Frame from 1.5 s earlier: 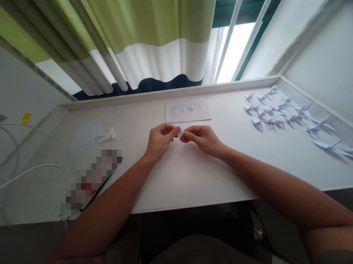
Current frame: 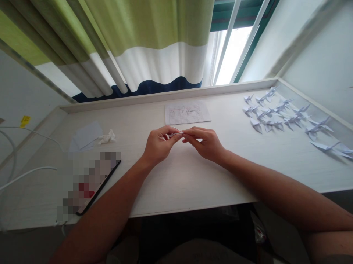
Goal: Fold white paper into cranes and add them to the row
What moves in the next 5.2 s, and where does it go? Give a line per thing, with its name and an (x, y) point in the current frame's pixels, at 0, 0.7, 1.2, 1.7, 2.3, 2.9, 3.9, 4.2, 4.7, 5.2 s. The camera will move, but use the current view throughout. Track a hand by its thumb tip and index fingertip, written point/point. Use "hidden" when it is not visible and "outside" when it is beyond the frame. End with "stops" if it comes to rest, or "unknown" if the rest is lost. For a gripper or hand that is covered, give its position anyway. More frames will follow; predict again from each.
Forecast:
partly folded white paper crane: (178, 133) (182, 129) (183, 130) (184, 128) (184, 127) (184, 126) (184, 128) (184, 128) (183, 128) (182, 131)
left hand: (184, 134)/(182, 136) (190, 135)/(188, 135) (183, 136)/(182, 140) (183, 131)/(182, 128) (187, 137)/(186, 128) (184, 131)/(181, 131) (185, 132)/(181, 133) (186, 133)/(178, 128) (187, 133)/(181, 128) (189, 133)/(181, 135)
right hand: (184, 136)/(179, 138) (187, 128)/(187, 131) (183, 133)/(185, 138) (184, 133)/(185, 138) (185, 133)/(186, 134) (184, 132)/(183, 133) (183, 131)/(185, 134) (183, 133)/(189, 129) (183, 133)/(187, 128) (185, 132)/(185, 128)

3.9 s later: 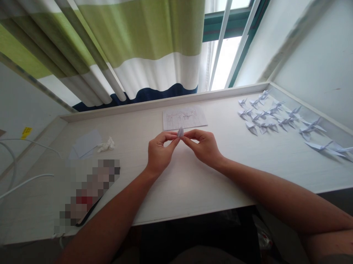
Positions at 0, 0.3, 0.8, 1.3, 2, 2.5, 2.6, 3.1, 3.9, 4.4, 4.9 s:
left hand: (182, 137)/(178, 139) (182, 139)/(175, 134) (184, 139)/(178, 133) (185, 139)/(178, 140) (186, 138)/(175, 142) (184, 138)/(175, 139) (182, 136)/(175, 138) (181, 135)/(179, 131) (182, 135)/(180, 135) (184, 135)/(184, 137) (180, 133)/(182, 134)
right hand: (179, 137)/(182, 139) (179, 138)/(185, 134) (179, 138)/(184, 134) (182, 137)/(182, 133) (179, 142)/(178, 141) (181, 141)/(179, 141) (181, 141)/(178, 141) (182, 144)/(179, 138) (178, 139)/(181, 143) (180, 139)/(184, 145) (177, 138)/(180, 144)

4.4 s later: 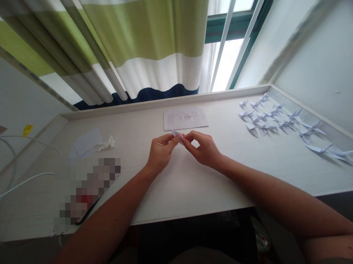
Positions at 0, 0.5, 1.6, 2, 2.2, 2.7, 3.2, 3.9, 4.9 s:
left hand: (185, 135)/(185, 138) (182, 134)/(183, 134) (183, 135)/(182, 140) (185, 138)/(175, 136) (184, 137)/(172, 140) (183, 138)/(174, 141) (186, 138)/(186, 137) (190, 143)/(187, 142) (187, 145)/(186, 146)
right hand: (181, 140)/(185, 146) (179, 138)/(181, 144) (177, 141)/(185, 145) (181, 138)/(184, 143) (182, 138)/(185, 143) (181, 139)/(184, 144) (185, 138)/(181, 135) (184, 138)/(180, 134) (184, 140)/(180, 137)

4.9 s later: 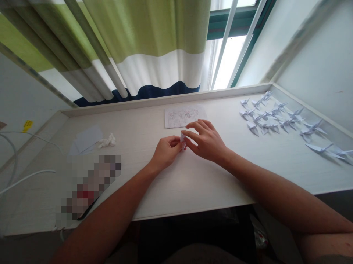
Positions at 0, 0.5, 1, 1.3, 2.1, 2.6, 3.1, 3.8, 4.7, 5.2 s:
left hand: (188, 143)/(187, 143) (187, 143)/(187, 144) (189, 141)/(187, 140) (190, 139)/(185, 138) (183, 134)/(185, 136) (187, 137)/(182, 133) (188, 137)/(183, 137) (183, 134)/(179, 133) (181, 134)/(180, 135) (181, 135)/(180, 139)

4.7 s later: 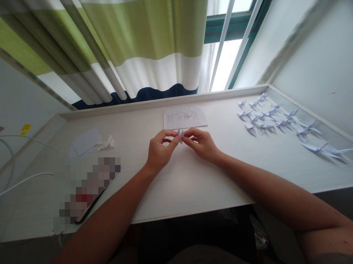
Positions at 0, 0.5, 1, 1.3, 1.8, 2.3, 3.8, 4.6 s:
partly folded white paper crane: (181, 136) (180, 138) (179, 139) (180, 144) (180, 148) (185, 148) (180, 144) (182, 140)
left hand: (180, 136)/(178, 137) (180, 137)/(178, 141) (178, 135)/(177, 131) (178, 140)/(180, 138) (178, 147)/(180, 147) (178, 147)/(178, 146) (173, 130)/(177, 142) (180, 138)/(177, 142)
right hand: (180, 138)/(182, 139) (180, 139)/(181, 141) (179, 143)/(182, 144) (180, 146)/(182, 147) (182, 152)/(182, 151) (187, 149)/(187, 149) (181, 146)/(183, 147) (179, 143)/(185, 142)

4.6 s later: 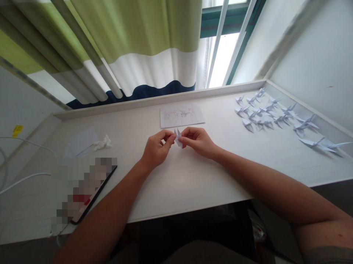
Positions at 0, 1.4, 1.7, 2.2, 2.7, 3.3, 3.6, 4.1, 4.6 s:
left hand: (176, 136)/(174, 140) (181, 137)/(176, 137) (180, 135)/(176, 136) (180, 137)/(174, 134) (180, 136)/(177, 136) (176, 134)/(175, 133) (180, 136)/(179, 134) (180, 136)/(179, 133) (178, 138)/(177, 138)

